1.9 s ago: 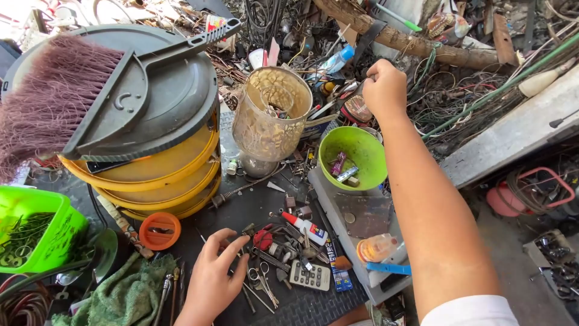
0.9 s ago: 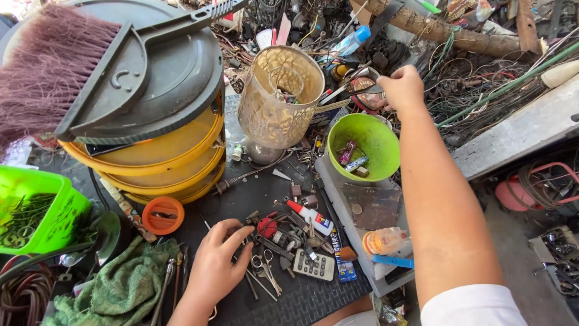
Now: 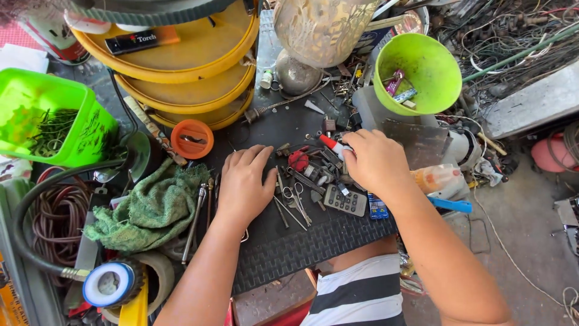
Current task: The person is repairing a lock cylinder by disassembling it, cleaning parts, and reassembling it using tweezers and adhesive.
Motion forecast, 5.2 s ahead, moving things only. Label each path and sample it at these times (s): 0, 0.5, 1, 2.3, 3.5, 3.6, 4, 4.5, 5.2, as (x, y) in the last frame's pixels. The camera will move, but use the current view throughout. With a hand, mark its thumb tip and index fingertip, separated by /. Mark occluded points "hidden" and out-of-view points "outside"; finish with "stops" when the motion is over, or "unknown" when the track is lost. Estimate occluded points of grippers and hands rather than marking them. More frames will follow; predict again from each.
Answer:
white glue bottle with red cap: (339, 149) (336, 150) (386, 167) (463, 160) stops
thin black cable with plugs: hidden hidden hidden hidden (301, 154) (300, 154) (255, 141) (246, 141) (276, 147)
left hand: (272, 168)/(271, 149) (274, 170)/(276, 156) (274, 171)/(279, 157) (270, 166)/(276, 157) (246, 150)/(246, 130) (246, 151)/(245, 129) (251, 156)/(253, 132) (243, 151)/(248, 130) (267, 150)/(266, 151)
right hand: (348, 150)/(344, 140) (342, 158)/(342, 150) (388, 170)/(386, 156) (396, 199)/(398, 194) (371, 156)/(370, 155) (372, 157)/(369, 157) (330, 166)/(331, 156) (284, 168)/(280, 158) (298, 141)/(302, 130)

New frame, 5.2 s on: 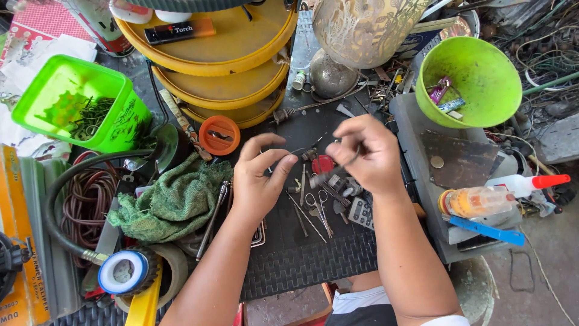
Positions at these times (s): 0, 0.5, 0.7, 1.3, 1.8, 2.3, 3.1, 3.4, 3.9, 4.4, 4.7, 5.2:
thin black cable with plugs: (303, 151) (313, 127) (269, 130) (291, 148) (269, 149) (312, 158) (295, 148) (305, 138) (295, 154) (290, 148) (291, 145) (295, 156)
left hand: (294, 154)/(293, 155) (274, 152)/(287, 163) (263, 156)/(272, 134) (285, 157)/(293, 139) (262, 153)/(264, 128) (299, 172)/(316, 162) (273, 148)/(285, 142) (282, 154)/(287, 143) (297, 165)/(296, 161) (272, 146)/(269, 147) (284, 152)/(284, 151) (286, 155)/(288, 155)
right hand: (327, 147)/(333, 135) (348, 113)/(340, 126) (321, 133)/(317, 129) (297, 158)/(297, 157) (283, 164)/(281, 163) (324, 142)/(320, 148) (296, 158)/(290, 163) (310, 136)/(307, 135) (299, 154)/(295, 157) (304, 158)/(301, 161) (300, 147)/(299, 144) (295, 165)/(296, 166)

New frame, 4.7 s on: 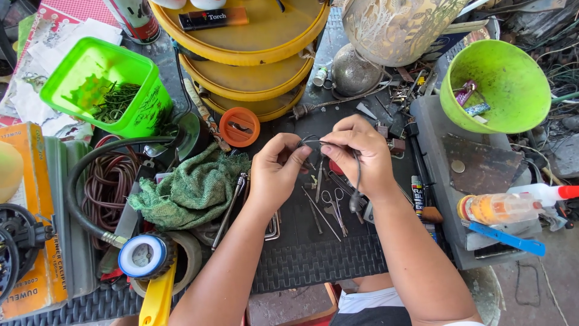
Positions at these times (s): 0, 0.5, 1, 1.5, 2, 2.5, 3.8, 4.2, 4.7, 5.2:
thin black cable with plugs: (313, 141) (318, 152) (312, 159) (314, 160) (316, 147) (326, 161) (299, 130) (318, 145) (325, 153) (321, 162)
left hand: (305, 148)/(305, 147) (308, 151)/(309, 151) (303, 151)/(306, 148) (304, 152)/(308, 150) (310, 150)/(309, 147) (325, 163)/(322, 155) (283, 134)/(283, 128) (304, 143)/(307, 144) (316, 158)/(316, 154) (315, 158)/(318, 158)
right hand: (323, 144)/(322, 140) (318, 161)/(318, 162) (321, 171)/(317, 166) (321, 173)/(317, 168) (325, 141)/(324, 139) (325, 143)/(327, 142) (340, 143)/(344, 129) (353, 135)/(333, 139) (348, 132)/(326, 126) (340, 139)/(331, 130)

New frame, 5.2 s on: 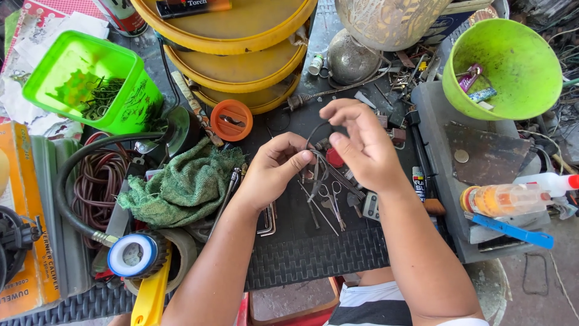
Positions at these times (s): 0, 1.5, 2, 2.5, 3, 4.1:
thin black cable with plugs: (317, 156) (303, 136) (305, 132) (306, 137) (301, 143) (307, 125)
left hand: (311, 151)/(314, 151) (299, 141)/(296, 137) (302, 139)/(294, 133) (300, 136)/(299, 132) (289, 134)/(290, 129) (289, 135)/(297, 134)
right hand: (336, 132)/(325, 122) (300, 146)/(304, 129) (307, 144)/(304, 120) (310, 151)/(313, 137) (298, 163)/(305, 166) (322, 129)/(313, 117)

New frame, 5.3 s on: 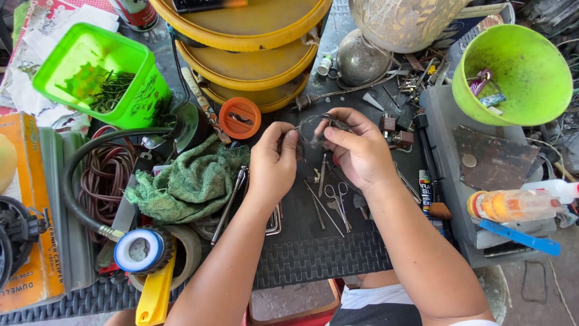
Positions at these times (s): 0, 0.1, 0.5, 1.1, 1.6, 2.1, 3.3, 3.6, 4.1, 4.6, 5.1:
thin black cable with plugs: (317, 124) (318, 125) (330, 124) (254, 62) (226, 51) hidden hidden hidden hidden hidden hidden
small metal lock part: (317, 175) (317, 175) (317, 175) hidden hidden hidden hidden hidden (320, 171) (322, 152) (361, 125)
left hand: (289, 131)/(298, 132) (288, 129)/(298, 131) (278, 129)/(281, 113) (259, 130)/(251, 120) (260, 132)/(251, 119) (260, 131)/(252, 120) (263, 124)/(263, 116) (274, 126)/(275, 120) (286, 128)/(290, 124) (321, 152)/(319, 142) (316, 147)/(314, 143)
right hand: (324, 131)/(326, 114) (328, 129)/(332, 112) (337, 121)/(340, 100) (254, 59)/(265, 47) (250, 51)/(244, 28) (249, 61)/(237, 45) (307, 181)/(313, 183) (316, 179)/(318, 179) (320, 178)/(318, 168) (321, 157)/(315, 152) (362, 128)/(360, 124)

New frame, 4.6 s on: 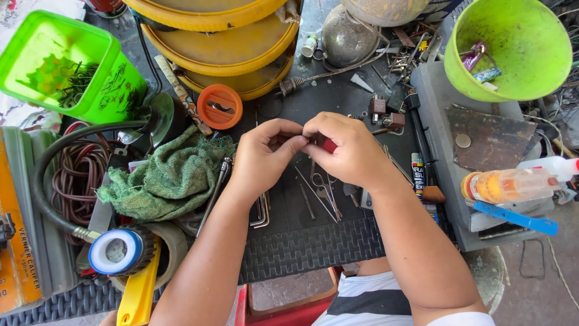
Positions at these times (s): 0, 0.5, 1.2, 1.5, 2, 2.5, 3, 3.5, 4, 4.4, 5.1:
silver cam lock cylinder: hidden (367, 170) (367, 170) (367, 170) (362, 171) (375, 173) (385, 168) (379, 171) (521, 75) (506, 72) (506, 72)
small metal lock part: (308, 139) (346, 107) hidden hidden hidden hidden hidden hidden hidden hidden hidden
left hand: (307, 139)/(305, 128) (302, 133)/(299, 129) (301, 140)/(304, 129) (321, 172)/(327, 154) (313, 177)/(323, 162) (330, 177)/(340, 152) (324, 173)/(335, 154) (322, 177)/(334, 158) (322, 178)/(333, 159) (302, 158)/(319, 149) (313, 160)/(318, 147)
right hand: (307, 143)/(300, 139) (348, 110)/(346, 106) (544, 71)/(529, 59) (413, 177)/(406, 171) (370, 180)/(370, 164) (387, 177)/(377, 165) (401, 164)/(387, 180) (385, 185)/(390, 166) (527, 77)/(538, 80) (396, 150)/(397, 144) (358, 173)/(362, 152)

